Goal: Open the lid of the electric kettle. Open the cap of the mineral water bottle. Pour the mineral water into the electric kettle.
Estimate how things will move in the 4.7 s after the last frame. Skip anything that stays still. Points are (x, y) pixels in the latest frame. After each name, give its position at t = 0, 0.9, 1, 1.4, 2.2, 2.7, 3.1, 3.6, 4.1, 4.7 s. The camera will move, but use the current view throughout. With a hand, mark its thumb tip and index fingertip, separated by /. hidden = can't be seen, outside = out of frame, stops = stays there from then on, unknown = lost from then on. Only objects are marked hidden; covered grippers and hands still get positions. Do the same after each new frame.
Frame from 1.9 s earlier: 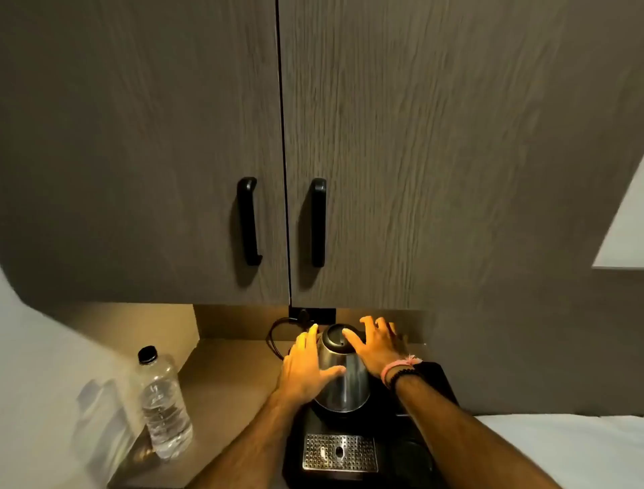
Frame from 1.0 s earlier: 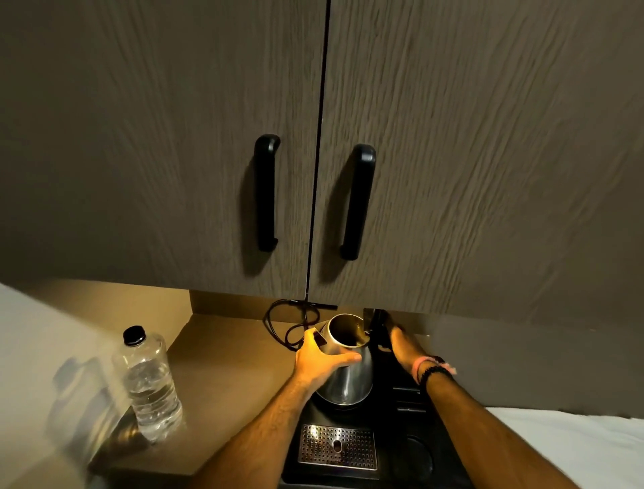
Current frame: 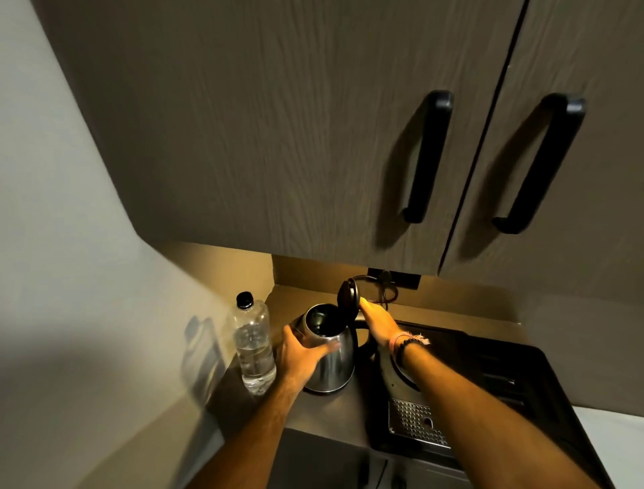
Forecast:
clear plastic water bottle: (254, 346) (254, 346) (254, 346) (254, 346) (254, 346) (253, 343) (265, 345) (270, 358) stops
black bottle cap: (245, 299) (244, 298) (244, 298) (243, 297) (291, 394) stops
left hand: (343, 342)/(296, 325) (250, 296)/(245, 288) (255, 297)/(246, 291) (264, 291)/(238, 292) (298, 400)/(287, 390) (282, 328)/(232, 315) (294, 333)/(271, 295) (295, 368)/(285, 321) (299, 367)/(288, 322) (294, 367)/(282, 323)
right hand: (355, 308)/(350, 304) (348, 311)/(355, 295) (347, 314)/(354, 296) (347, 307)/(354, 295) (345, 306)/(358, 292) (347, 301)/(361, 290) stops

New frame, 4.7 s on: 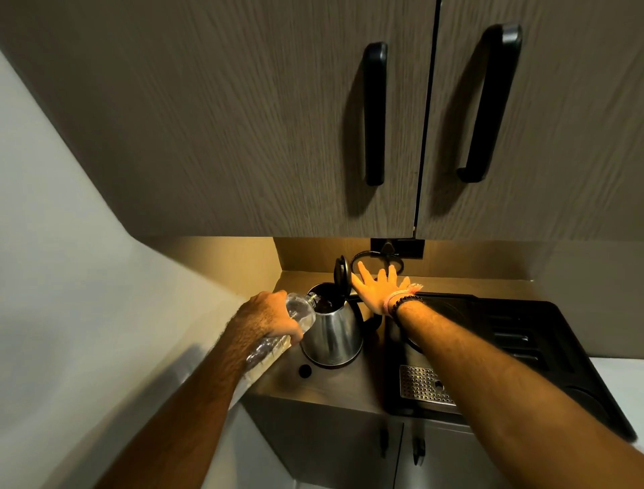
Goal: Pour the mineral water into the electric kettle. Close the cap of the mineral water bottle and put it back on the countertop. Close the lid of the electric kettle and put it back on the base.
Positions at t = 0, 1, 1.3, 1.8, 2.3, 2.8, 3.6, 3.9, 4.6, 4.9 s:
clear plastic water bottle: (276, 334) (262, 331) (265, 325) stops
black bottle cap: (305, 371) (305, 371) (305, 371) (305, 371) (307, 371) (261, 281) (252, 280) stops
left hand: (299, 344)/(285, 304) (289, 312)/(257, 288) (286, 306)/(243, 294) (298, 347)/(257, 334) (307, 369)/(307, 365) (266, 281)/(259, 273) (257, 279)/(253, 275) (260, 278)/(238, 266) (343, 310)/(313, 283) (340, 311)/(307, 283)
right hand: (348, 278)/(363, 264) (346, 279)/(363, 265) (348, 280)/(363, 265) (349, 280)/(364, 266) (349, 281)/(364, 267) (345, 282)/(363, 266) (345, 282)/(364, 267) (346, 277)/(364, 264) (349, 284)/(361, 273) (345, 303)/(352, 281)

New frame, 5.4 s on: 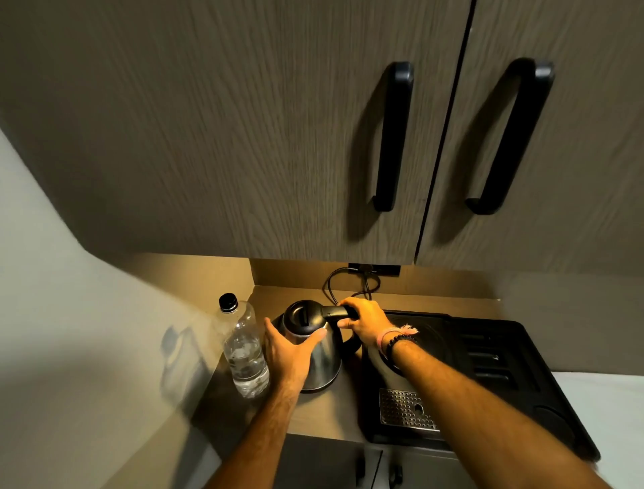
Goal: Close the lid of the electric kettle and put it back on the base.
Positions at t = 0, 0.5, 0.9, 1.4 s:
stainless steel electric kettle: (313, 347) (367, 319) (427, 328) (438, 330)
left hand: (326, 331)/(264, 318) (377, 300)/(312, 278) (439, 310)/(369, 284) (448, 318)/(387, 287)
right hand: (341, 324)/(338, 311) (396, 297)/(394, 283) (452, 307)/(448, 293) (461, 310)/(465, 288)

